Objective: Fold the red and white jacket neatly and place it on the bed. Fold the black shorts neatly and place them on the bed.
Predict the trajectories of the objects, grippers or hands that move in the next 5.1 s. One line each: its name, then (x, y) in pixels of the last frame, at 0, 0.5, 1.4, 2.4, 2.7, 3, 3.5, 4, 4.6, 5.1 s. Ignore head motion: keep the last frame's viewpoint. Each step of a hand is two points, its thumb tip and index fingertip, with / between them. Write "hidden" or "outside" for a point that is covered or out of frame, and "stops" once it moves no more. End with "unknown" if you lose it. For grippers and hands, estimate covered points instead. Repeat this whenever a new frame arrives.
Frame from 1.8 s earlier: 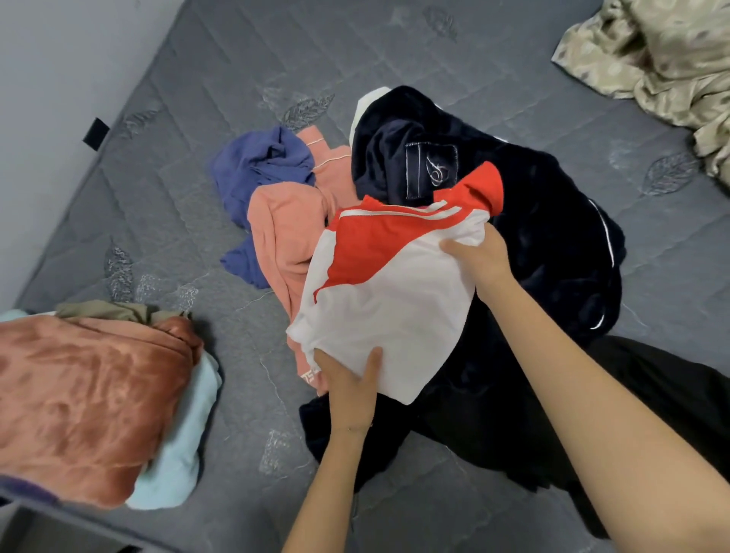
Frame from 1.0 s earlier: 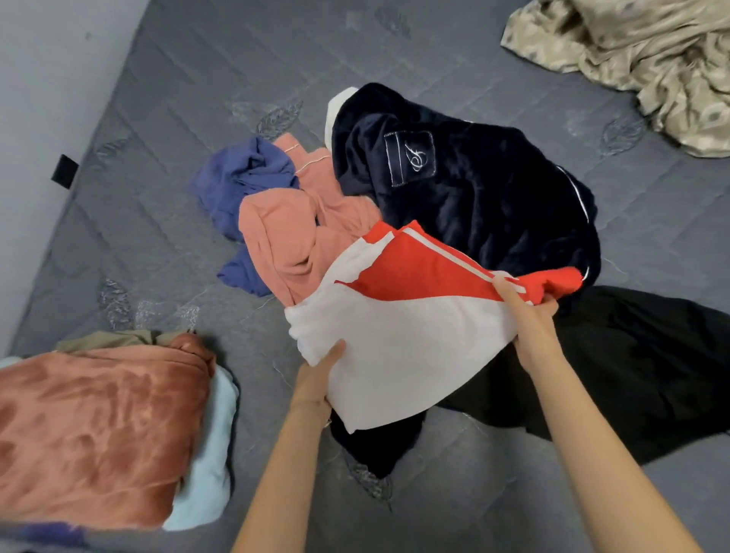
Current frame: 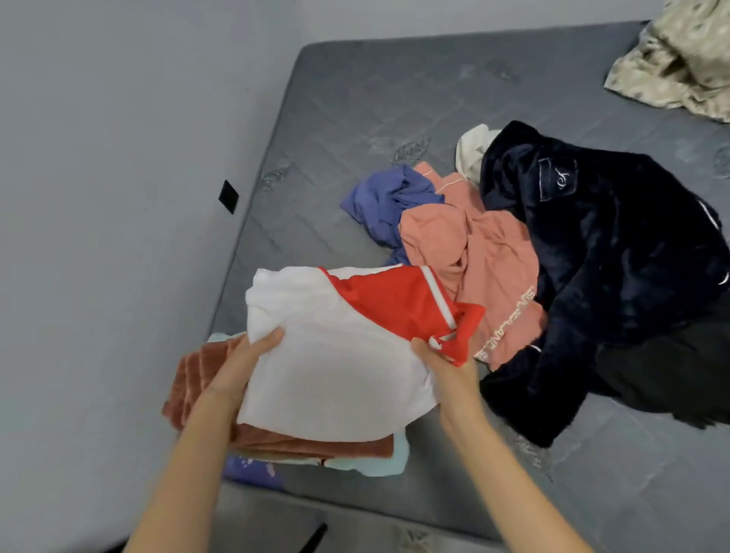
red and white jacket: (348, 348) (288, 379) (297, 385) (296, 373) stops
black shorts with yellow print: (667, 371) (667, 371) (667, 371) (667, 371) (667, 371) (667, 371) (667, 371) (667, 366) (703, 351) (644, 354)
left hand: (288, 333)/(292, 327) (230, 375)/(220, 365) (272, 392)/(259, 364) (699, 324)/(646, 269) outside outside outside outside/(724, 333) outside (718, 310)/outside
right hand: (410, 346)/(424, 336) (331, 372)/(341, 365) (309, 395)/(321, 361) outside outside outside outside outside outside outside

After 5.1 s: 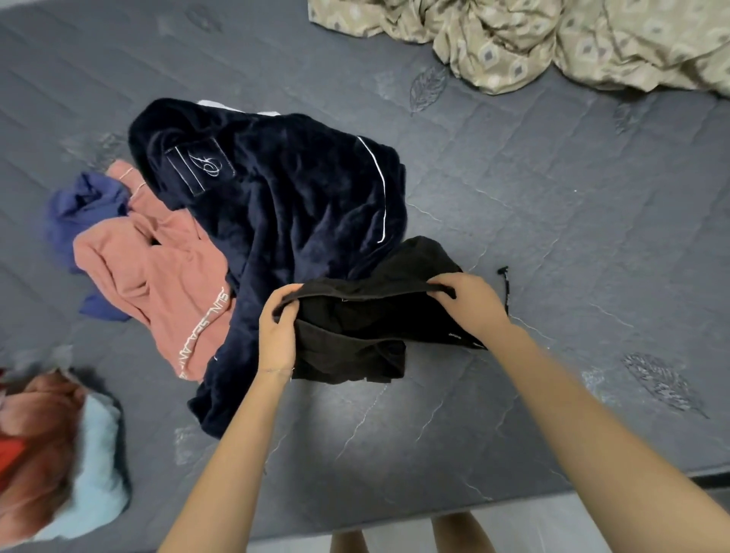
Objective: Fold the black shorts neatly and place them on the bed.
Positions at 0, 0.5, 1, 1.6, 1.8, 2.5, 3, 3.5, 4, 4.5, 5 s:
black shorts with yellow print: (371, 314) (393, 319) (345, 319) (144, 330) (165, 332) (222, 275) (206, 257) (199, 225) (227, 243) (242, 229) (30, 194)
left hand: (295, 301)/(307, 288) (317, 336)/(298, 330) (193, 328)/(193, 343) outside outside outside outside outside outside outside unknown
right hand: (432, 289)/(425, 280) (417, 251)/(420, 250) (400, 247)/(403, 255) (68, 92)/(85, 110) unknown

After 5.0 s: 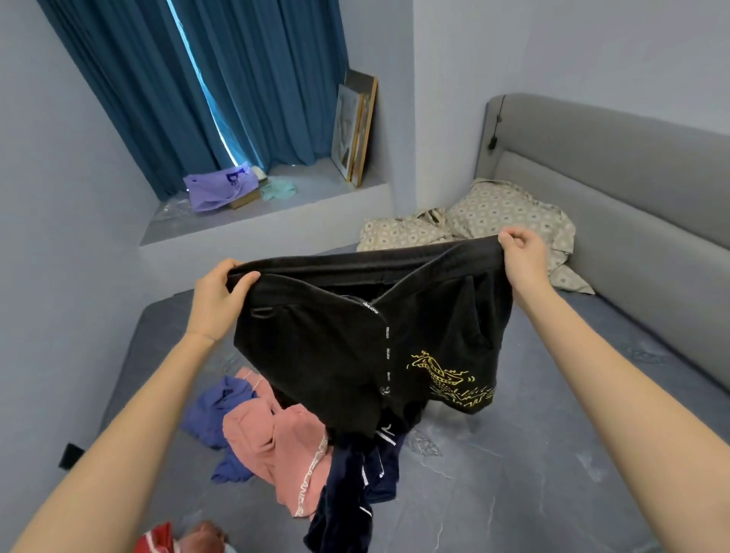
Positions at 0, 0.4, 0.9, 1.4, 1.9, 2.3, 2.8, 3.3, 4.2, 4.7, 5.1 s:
black shorts with yellow print: (371, 340) (407, 381) (431, 502) (393, 451) (395, 443) (396, 442) (403, 453) (398, 458) (394, 453) (384, 452) (357, 468)
left hand: (255, 273)/(250, 278) (249, 277)/(258, 280) (297, 372)/(290, 377) (313, 371)/(308, 377) (317, 374)/(309, 376) (367, 383)/(364, 382) (385, 390)/(379, 375) (467, 470)/(457, 445) (516, 519)/(506, 498) (455, 487)/(453, 482) (366, 526)/(365, 528)
right hand: (502, 233)/(498, 231) (559, 242)/(555, 238) (493, 316)/(488, 315) (445, 350)/(442, 349) (418, 347)/(417, 345) (416, 366)/(422, 367) (429, 375)/(436, 381) (427, 376)/(431, 376) (429, 367)/(430, 377) (412, 368)/(417, 373) (373, 378)/(376, 378)

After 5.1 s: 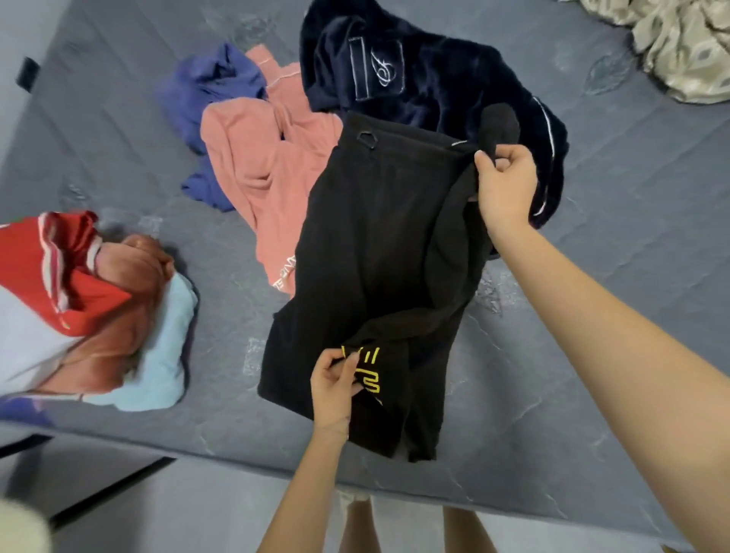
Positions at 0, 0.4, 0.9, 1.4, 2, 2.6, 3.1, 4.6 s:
black shorts with yellow print: (376, 285) (347, 284) (348, 285) (360, 287) (361, 289) (360, 296) (375, 212) (380, 207)
left hand: (355, 357)/(352, 361) (282, 384)/(278, 382) (303, 362)/(276, 350) (271, 398)/(259, 378) (274, 395)/(267, 402) (268, 384)/(259, 382) (285, 193)/(278, 185) (391, 163)/(384, 120)
right hand: (483, 151)/(489, 154) (337, 149)/(348, 143) (351, 195)/(363, 179) (368, 295)/(390, 246) (376, 413)/(398, 402) (403, 397)/(403, 404) (461, 203)/(458, 215) (405, 261)/(423, 276)

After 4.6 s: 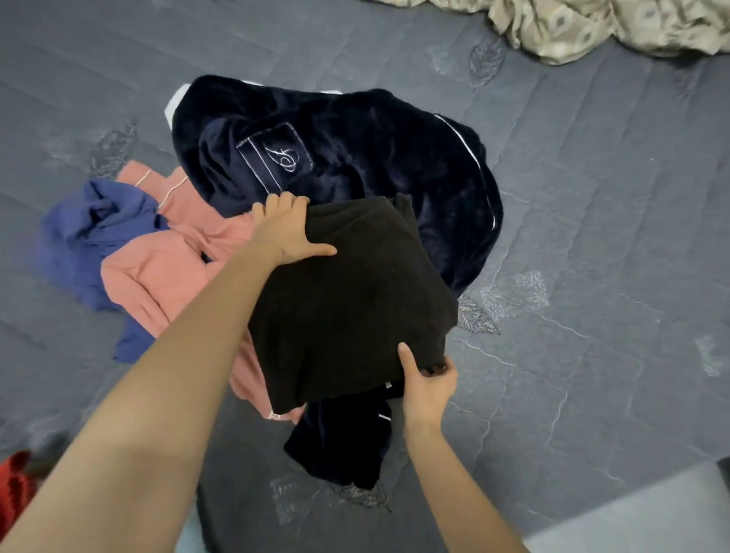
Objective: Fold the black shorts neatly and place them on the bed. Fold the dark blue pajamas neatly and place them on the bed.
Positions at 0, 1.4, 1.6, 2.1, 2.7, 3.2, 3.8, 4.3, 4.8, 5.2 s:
black shorts with yellow print: (348, 302) (199, 546) outside outside outside outside stops
dark blue velvet pajama top: (354, 154) (354, 154) (354, 154) (354, 154) (354, 154) (354, 154) (354, 154) (354, 154) (354, 154) (368, 209)
left hand: (336, 248)/(307, 203) outside outside outside outside outside outside/(162, 481) (346, 405)/(292, 351) (393, 325)/(342, 292) (390, 324)/(388, 310)
right hand: (398, 345)/(422, 349) (307, 476)/(340, 443) outside outside outside outside (350, 537)/(358, 427) (473, 396)/(507, 318) (446, 306)/(483, 276) (447, 260)/(463, 266)

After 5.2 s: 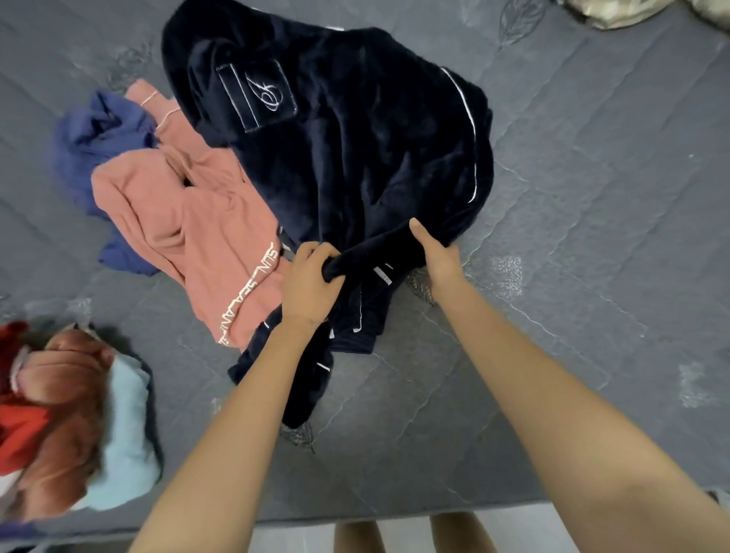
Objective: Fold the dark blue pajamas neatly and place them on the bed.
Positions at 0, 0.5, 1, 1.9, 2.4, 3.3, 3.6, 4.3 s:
dark blue velvet pajama top: (348, 160) (364, 211) (338, 228) hidden hidden hidden hidden (373, 299)
left hand: (336, 273)/(337, 260) (403, 371)/(391, 347) (395, 206)/(350, 168) unknown
right hand: (407, 221)/(435, 234) (439, 243)/(444, 232) (407, 348)/(410, 290) unknown

